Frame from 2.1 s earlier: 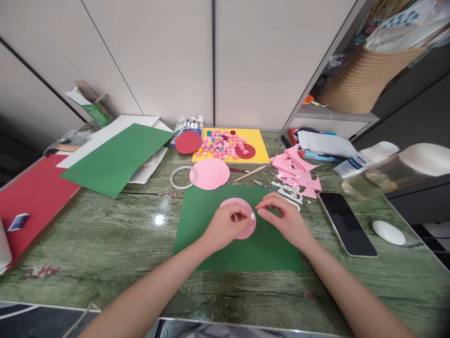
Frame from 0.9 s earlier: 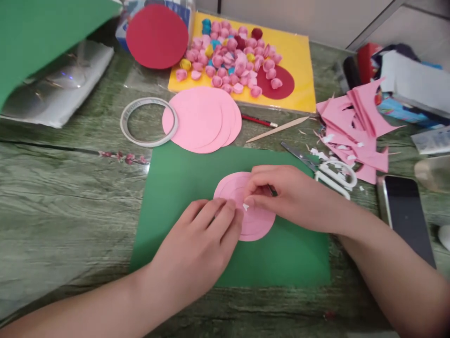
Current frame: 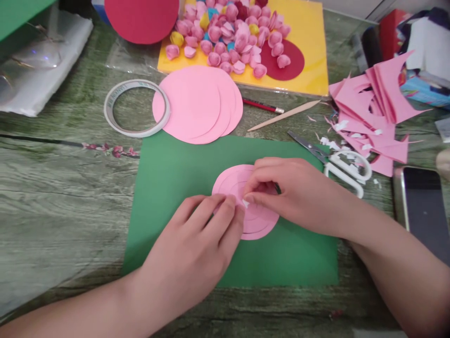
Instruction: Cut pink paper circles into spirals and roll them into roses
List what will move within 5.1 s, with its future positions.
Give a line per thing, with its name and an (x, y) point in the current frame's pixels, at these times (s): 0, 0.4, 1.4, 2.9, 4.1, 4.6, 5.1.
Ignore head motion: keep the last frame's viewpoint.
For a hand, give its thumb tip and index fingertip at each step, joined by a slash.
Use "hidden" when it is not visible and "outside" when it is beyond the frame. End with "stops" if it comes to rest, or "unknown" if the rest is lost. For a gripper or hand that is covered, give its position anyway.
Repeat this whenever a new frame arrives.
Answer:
left hand: (227, 233)/(243, 212) (227, 230)/(242, 212) (227, 230)/(242, 212) (228, 230)/(245, 210) (219, 224)/(247, 208) (216, 220)/(244, 207) (217, 227)/(248, 211)
right hand: (250, 192)/(249, 203) (248, 191)/(249, 202) (248, 191)/(250, 205) (251, 191)/(249, 204) (254, 190)/(247, 198) (253, 195)/(243, 180) (250, 189)/(247, 180)

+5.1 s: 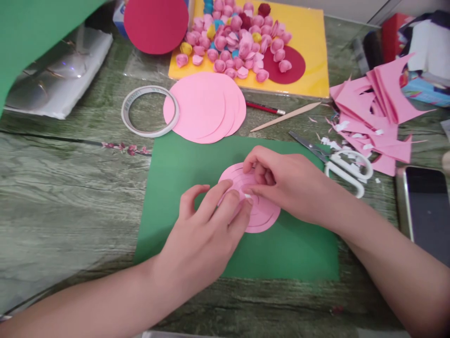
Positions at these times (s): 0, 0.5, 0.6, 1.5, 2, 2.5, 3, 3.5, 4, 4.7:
pink paper circle cut into a spiral: (249, 197) (249, 197) (249, 197) (249, 197) (249, 197) (249, 197) (249, 197) (247, 199) (259, 215) (254, 219)
left hand: (221, 219)/(250, 205) (223, 221)/(248, 209) (225, 223)/(248, 213) (221, 219)/(245, 206) (223, 218)/(246, 208) (226, 214)/(250, 202) (254, 163)/(248, 156) (254, 170)/(249, 171) (258, 183)/(252, 173) (260, 190)/(255, 194)
right hand: (252, 186)/(249, 176) (251, 186)/(250, 178) (250, 186)/(251, 178) (254, 191)/(254, 184) (248, 187)/(256, 185) (267, 160)/(267, 160) (300, 168)/(293, 170) (292, 174)/(286, 174) (303, 173)/(284, 172) (299, 184)/(276, 196)

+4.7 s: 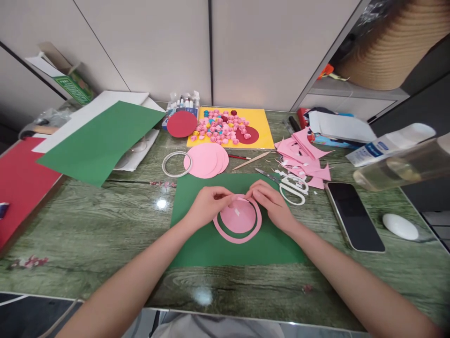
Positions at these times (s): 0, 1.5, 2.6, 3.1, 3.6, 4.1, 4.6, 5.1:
right hand: (253, 192)/(246, 201) (245, 202)/(246, 204) (244, 204)/(243, 204) (247, 200)/(242, 201) stops

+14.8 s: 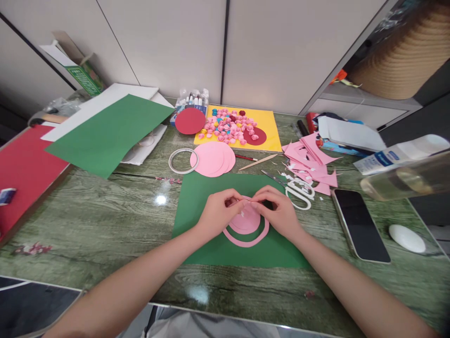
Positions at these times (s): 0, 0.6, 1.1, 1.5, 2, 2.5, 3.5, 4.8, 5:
left hand: (246, 202)/(246, 204) (247, 203)/(247, 206) (248, 203)/(247, 208) (249, 204)/(248, 207) (250, 206)/(251, 208) (250, 206)/(251, 210) (253, 210)/(257, 207) (255, 215)/(260, 208) (256, 217)/(259, 210)
right hand: (252, 203)/(251, 204) (250, 204)/(252, 206) (250, 206)/(253, 207) (250, 207)/(253, 208) (249, 210)/(255, 209) (249, 210)/(255, 210) (251, 204)/(249, 200) (252, 209)/(262, 210) (250, 212)/(262, 212)

